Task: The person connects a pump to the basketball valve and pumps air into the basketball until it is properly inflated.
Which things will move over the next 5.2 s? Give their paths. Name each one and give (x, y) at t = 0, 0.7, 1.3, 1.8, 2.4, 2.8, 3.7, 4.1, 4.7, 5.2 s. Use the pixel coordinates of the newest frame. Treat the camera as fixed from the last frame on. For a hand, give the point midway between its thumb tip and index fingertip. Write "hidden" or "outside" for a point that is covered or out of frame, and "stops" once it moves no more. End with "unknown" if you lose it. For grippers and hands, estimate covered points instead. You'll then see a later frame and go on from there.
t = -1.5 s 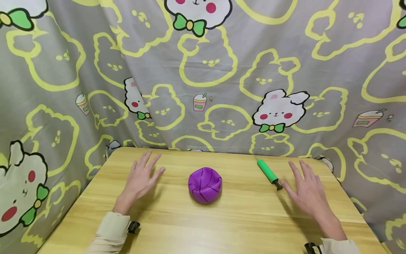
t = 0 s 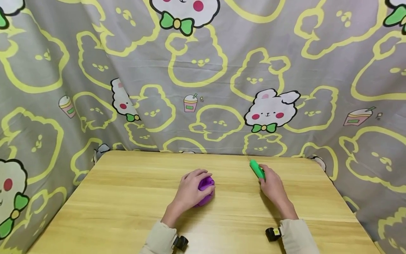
purple mini basketball: (202, 190) (194, 188) (190, 183) (188, 185) (185, 184) (187, 186) (188, 188) (189, 188) (190, 189) (191, 192)
green hand pump: (259, 173) (257, 171) (255, 175) (237, 181) (233, 182) stops
left hand: (213, 183) (208, 183) (206, 177) (203, 176) (204, 180) (207, 180) stops
right hand: (261, 173) (259, 171) (251, 174) (235, 183) (231, 184) (233, 181) (229, 182) (228, 182) stops

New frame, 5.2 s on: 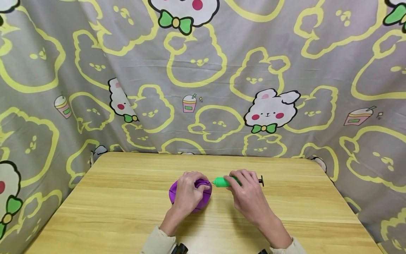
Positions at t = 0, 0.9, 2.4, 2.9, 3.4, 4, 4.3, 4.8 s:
purple mini basketball: (190, 194) (191, 197) (176, 181) (174, 183) (168, 184) stops
green hand pump: (233, 182) (230, 185) (213, 184) (212, 179) (204, 173) (202, 173) (204, 175) (207, 177)
left hand: (209, 184) (210, 187) (220, 186) (221, 179) (216, 175) (215, 175) (217, 176) (220, 179)
right hand: (226, 184) (221, 187) (227, 191) (235, 180) (253, 173) (242, 175) (234, 176) (230, 178)

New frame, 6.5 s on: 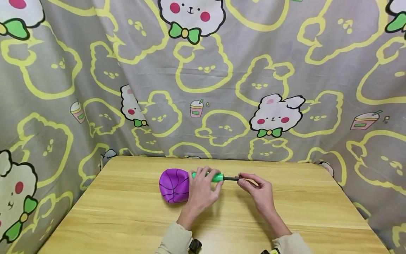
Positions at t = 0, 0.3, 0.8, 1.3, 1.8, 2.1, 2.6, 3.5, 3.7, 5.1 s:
right hand: (242, 179) (236, 182) (240, 181) (253, 177) (253, 176) (249, 179) (238, 183) (251, 178) (254, 176) (235, 181)

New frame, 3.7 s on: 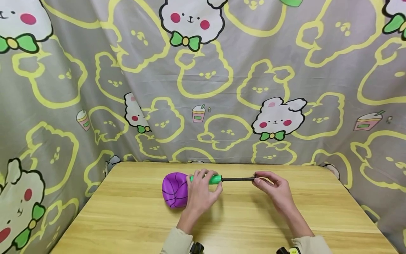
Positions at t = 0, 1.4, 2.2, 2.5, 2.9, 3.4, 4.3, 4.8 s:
green hand pump: (207, 179) (214, 183) (205, 178) (206, 178) (210, 180) (215, 183) (207, 178) (206, 178)
left hand: (220, 181) (227, 184) (219, 179) (219, 179) (223, 182) (228, 184) (220, 180) (219, 180)
right hand: (257, 180) (238, 185) (255, 179) (254, 179) (248, 182) (239, 185) (254, 179) (255, 179)

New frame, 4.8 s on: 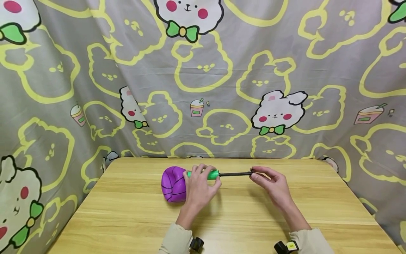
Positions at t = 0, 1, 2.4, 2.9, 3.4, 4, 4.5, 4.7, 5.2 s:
green hand pump: (205, 174) (211, 179) (207, 175) (212, 179) (213, 180) (205, 175) (204, 175) (206, 176) (211, 177)
left hand: (218, 176) (224, 181) (221, 177) (225, 180) (226, 182) (218, 176) (218, 176) (219, 177) (224, 180)
right hand: (254, 174) (234, 181) (250, 178) (239, 181) (237, 182) (252, 176) (255, 176) (253, 177) (244, 180)

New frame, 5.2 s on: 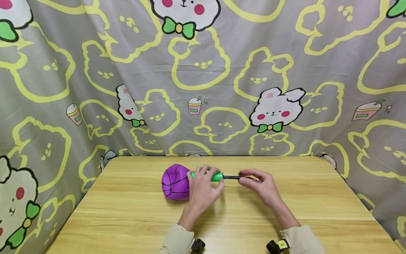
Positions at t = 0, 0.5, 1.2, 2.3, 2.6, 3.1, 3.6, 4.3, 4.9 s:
right hand: (242, 178) (235, 180) (248, 176) (240, 178) (234, 179) (238, 178) (252, 174) (247, 176) (234, 179)

